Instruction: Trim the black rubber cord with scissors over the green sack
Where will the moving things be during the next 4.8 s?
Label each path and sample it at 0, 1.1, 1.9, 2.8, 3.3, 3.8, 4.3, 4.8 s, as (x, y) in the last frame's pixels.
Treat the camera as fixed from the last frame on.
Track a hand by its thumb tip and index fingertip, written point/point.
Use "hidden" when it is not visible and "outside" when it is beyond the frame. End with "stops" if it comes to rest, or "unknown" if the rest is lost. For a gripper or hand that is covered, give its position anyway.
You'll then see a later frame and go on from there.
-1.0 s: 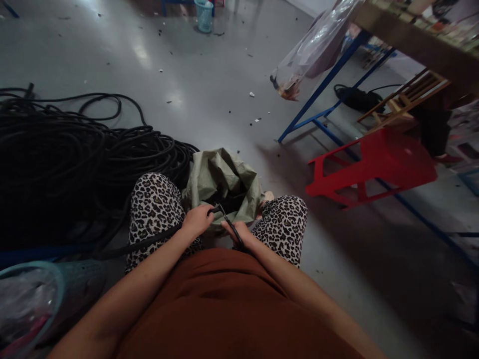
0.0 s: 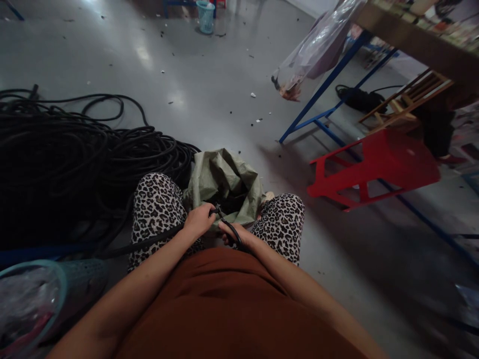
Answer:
right hand: (218, 223)/(221, 235) (220, 221)/(225, 235) (222, 225)/(231, 237) (218, 224)/(222, 235) (218, 224)/(222, 237) unknown

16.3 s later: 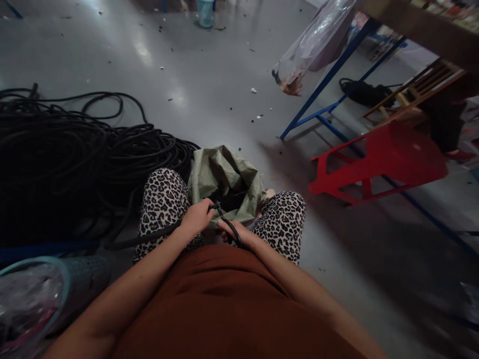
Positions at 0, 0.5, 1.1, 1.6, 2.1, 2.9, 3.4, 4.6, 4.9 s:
right hand: (217, 221)/(221, 232) (216, 222)/(220, 233) (215, 224)/(221, 234) (217, 220)/(222, 232) (218, 222)/(223, 233) (219, 221)/(225, 235) (219, 221)/(227, 235) (223, 219)/(231, 232) (221, 220)/(226, 230)

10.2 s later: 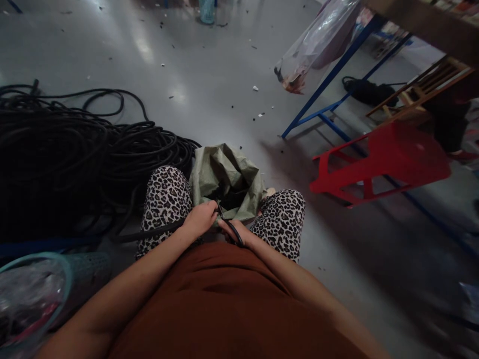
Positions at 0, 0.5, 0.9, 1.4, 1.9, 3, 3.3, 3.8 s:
black-handled scissors: (227, 221) (227, 221) (228, 222) (230, 221) (230, 217) (244, 208) (248, 205) (253, 206)
black rubber cord: (163, 229) (163, 230) (163, 229) (162, 229) (162, 231) (170, 119) (186, 196) (192, 197)
left hand: (215, 214)/(216, 211) (215, 211)/(216, 207) (215, 211)/(216, 208) (216, 211)/(217, 207) (211, 209)/(213, 207) (237, 102)/(241, 92) (242, 199)/(244, 194) (244, 210)/(246, 208)

